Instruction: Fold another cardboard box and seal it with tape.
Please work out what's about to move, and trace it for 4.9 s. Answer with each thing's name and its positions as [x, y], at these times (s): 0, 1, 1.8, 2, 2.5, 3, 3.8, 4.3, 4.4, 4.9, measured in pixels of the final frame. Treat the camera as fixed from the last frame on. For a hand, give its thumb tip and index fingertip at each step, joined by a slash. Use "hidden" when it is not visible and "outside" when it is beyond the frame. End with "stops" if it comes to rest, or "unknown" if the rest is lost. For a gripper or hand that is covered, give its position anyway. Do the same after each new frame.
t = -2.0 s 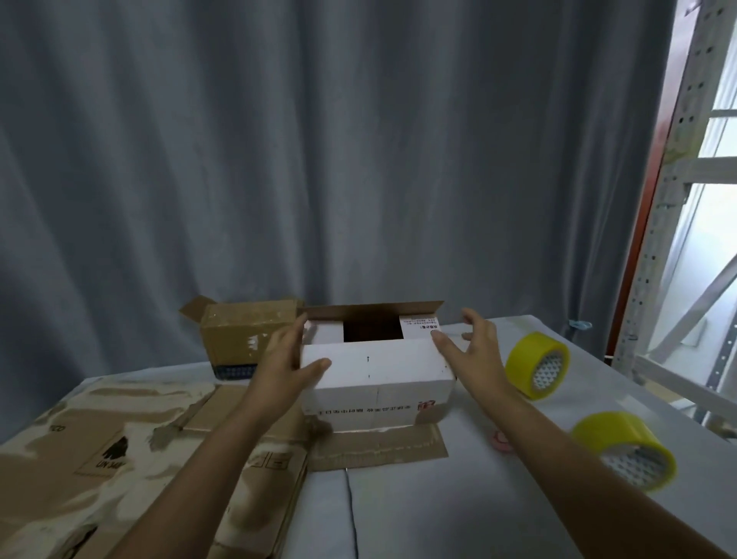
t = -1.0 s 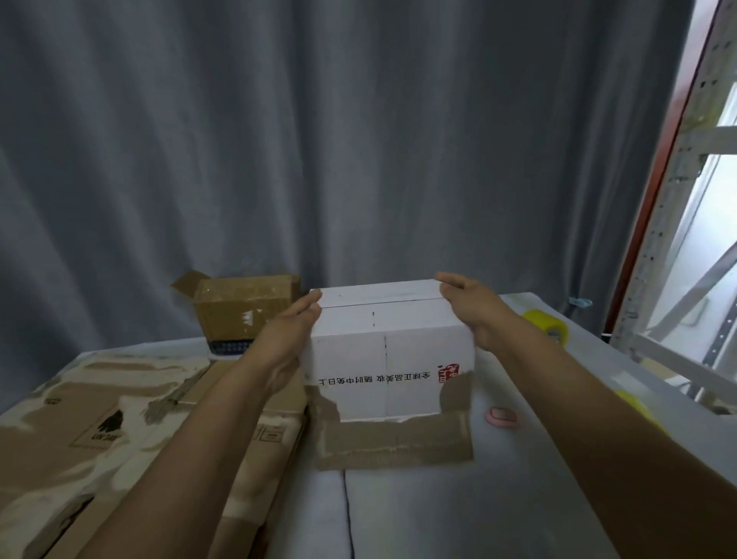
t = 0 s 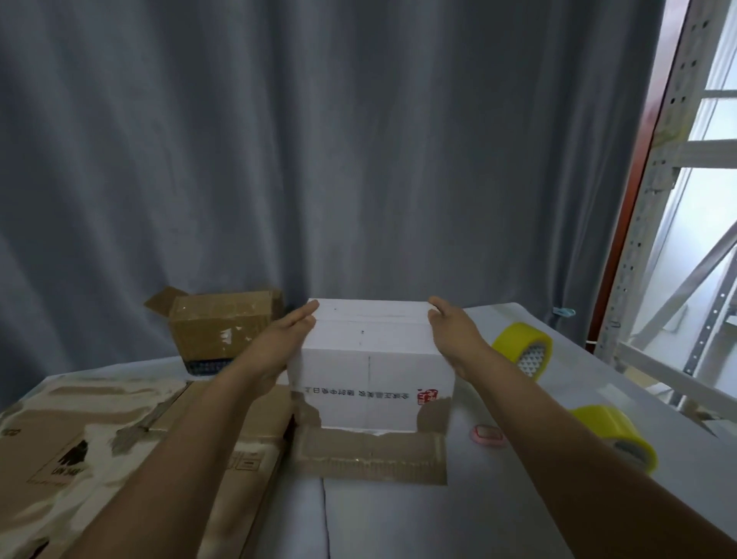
white cardboard box: [370, 375] [391, 404] [396, 404] [408, 407] [363, 412] stops
yellow tape roll: [616, 438] [616, 438] [616, 438] [616, 438] [616, 438] [616, 438] [619, 485] [649, 485] [653, 492] [622, 417]
left hand: [315, 313]/[320, 300] [314, 316]/[321, 311] [343, 328]/[349, 317] [351, 328]/[354, 317] [295, 356]/[304, 341] [357, 349]/[358, 334] [374, 350]/[374, 336] stops
right hand: [434, 310]/[431, 299] [456, 311]/[453, 312] [462, 337]/[459, 327] [467, 342]/[463, 333] [411, 339]/[414, 328] [410, 339]/[411, 325] [550, 431]/[556, 404] [561, 448]/[575, 427] [562, 447]/[574, 428] [523, 331]/[518, 335]

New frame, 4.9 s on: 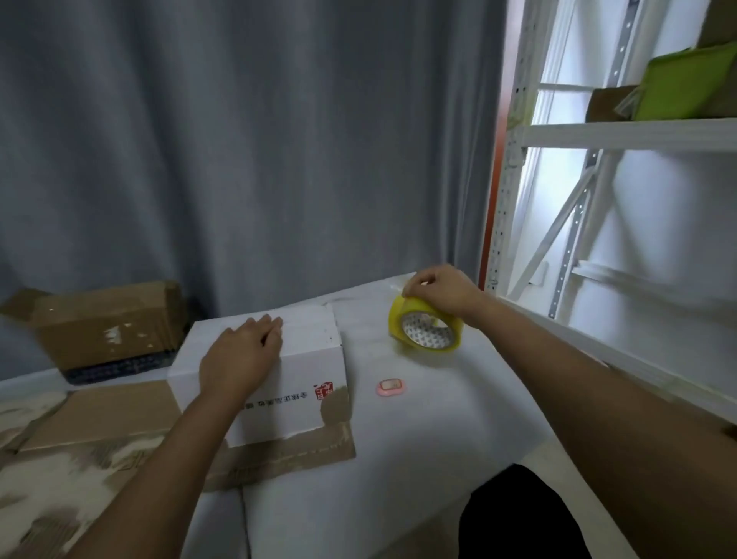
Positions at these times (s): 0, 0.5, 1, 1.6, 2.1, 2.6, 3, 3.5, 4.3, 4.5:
yellow tape roll: [425, 324] [291, 302] [249, 305] [247, 306] [244, 306] [245, 304] [261, 301] [235, 314] [219, 308] [217, 310]
left hand: [277, 325]/[274, 312] [244, 335]/[251, 322] [213, 339]/[217, 329] [176, 296]/[190, 302] [215, 308]/[210, 316] [208, 320]/[204, 321] [192, 319]/[201, 320] [144, 316]/[128, 332] [147, 339]/[136, 360] [151, 344]/[141, 364]
right hand: [406, 290]/[403, 294] [269, 271]/[269, 276] [220, 287]/[233, 287] [218, 292]/[224, 293] [206, 284]/[225, 292] [227, 268]/[257, 278] [254, 260]/[266, 274] [214, 294]/[233, 293] [203, 268]/[236, 277] [202, 275]/[232, 283]

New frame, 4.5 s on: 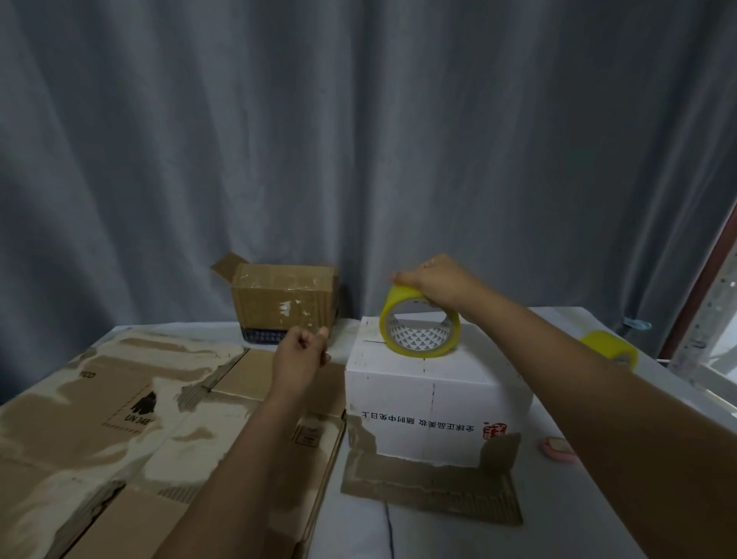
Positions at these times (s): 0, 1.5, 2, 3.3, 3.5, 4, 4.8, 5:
white cardboard box: [434, 403] [434, 405] [438, 408] [448, 405] [451, 402] [450, 404] [434, 377] [452, 372]
yellow tape roll: [419, 322] [416, 322] [430, 322] [590, 358] [581, 387] [576, 387] [577, 405] [556, 413]
left hand: [324, 329]/[315, 347] [400, 370]/[362, 324] [397, 372]/[363, 325] [445, 393]/[407, 323] [445, 395]/[412, 324] [525, 383]/[452, 328] [540, 386]/[508, 334] [495, 376]/[498, 335]
right hand: [389, 274]/[419, 290] [382, 271]/[412, 292] [415, 274]/[430, 292] [532, 305]/[572, 323] [524, 335]/[566, 359] [527, 335]/[559, 365] [545, 356]/[551, 364] [533, 360]/[529, 371]

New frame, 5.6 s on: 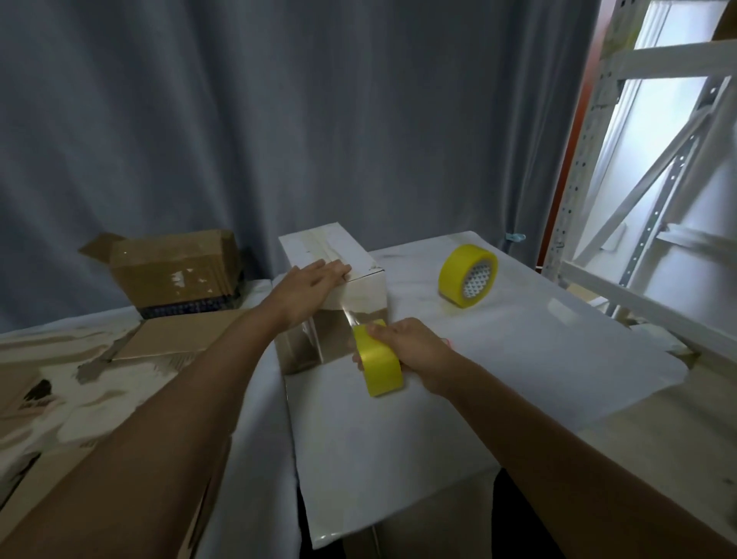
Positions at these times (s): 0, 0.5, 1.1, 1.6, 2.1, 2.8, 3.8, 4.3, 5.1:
white cardboard box: [334, 294] [334, 283] [344, 284] stops
yellow tape roll: [378, 358] [364, 354] [364, 354] [364, 354] [364, 349] [343, 368] stops
small pink cutter: [448, 343] [448, 343] [424, 317] [383, 253] [356, 263] [351, 262] [352, 303] [358, 308] [432, 344]
left hand: [339, 266]/[352, 264] [350, 282]/[350, 263] [350, 288]/[354, 264] [347, 275]/[345, 247] [376, 335]/[359, 318] [356, 330]/[348, 323] [351, 335]/[356, 331] stops
right hand: [364, 322]/[361, 340] [427, 323]/[415, 324] [425, 316]/[416, 309] [391, 247]/[379, 248] [343, 286]/[342, 258] [337, 284]/[341, 257] [339, 312]/[340, 304] [350, 309]/[348, 307] [395, 274]/[392, 260]

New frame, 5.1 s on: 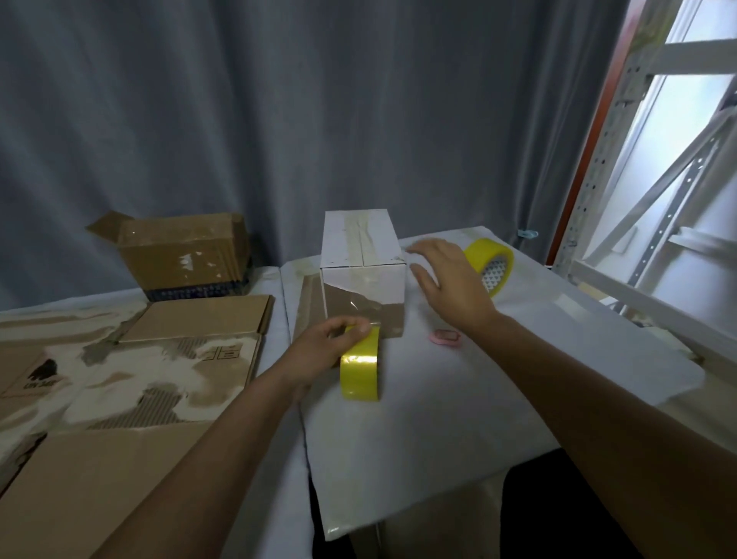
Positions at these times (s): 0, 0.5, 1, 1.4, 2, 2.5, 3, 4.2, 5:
yellow tape roll: [360, 363] [351, 375] [331, 369] [328, 354] [388, 373] [386, 361] [428, 309] [440, 262] [435, 266]
left hand: [370, 323]/[373, 321] [361, 338]/[367, 333] [341, 333]/[345, 325] [341, 327]/[337, 302] [367, 325]/[363, 305] [358, 315]/[357, 321] [316, 271]/[316, 277] [312, 258]/[312, 267] [310, 259]/[312, 277]
right hand: [414, 265]/[411, 251] [352, 280]/[351, 250] [359, 302]/[355, 249] [355, 289]/[357, 303] [374, 327]/[374, 332] [367, 310]/[371, 307] [427, 274]/[421, 295] [416, 226]/[430, 236] [410, 229]/[421, 240]

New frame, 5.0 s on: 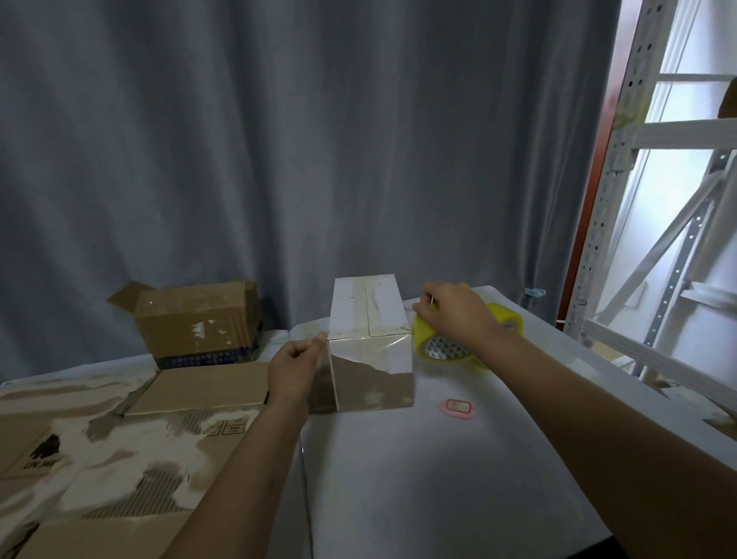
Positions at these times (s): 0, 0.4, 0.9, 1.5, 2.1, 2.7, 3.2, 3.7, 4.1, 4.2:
yellow tape roll: [443, 339] [441, 338] [443, 348] [450, 342] [479, 340] [485, 337] [479, 324] [476, 312] stops
small pink cutter: [457, 408] [457, 408] [457, 408] [457, 408] [457, 408] [457, 408] [457, 408] [470, 399] [477, 394] [483, 398]
left hand: [320, 331]/[321, 348] [356, 319]/[371, 306] [369, 339]/[388, 326] [368, 337]/[387, 327] [374, 330]/[390, 323] [455, 333]/[464, 323] [455, 326]/[457, 322] [451, 316]/[452, 314] stops
right hand: [417, 301]/[429, 311] [416, 301]/[428, 310] [432, 305]/[439, 328] [446, 316]/[456, 322] [457, 319]/[471, 320] [476, 311]/[477, 301] [507, 392]/[493, 394] [472, 384]/[458, 382] [485, 391]/[473, 382] [485, 394]/[473, 388]

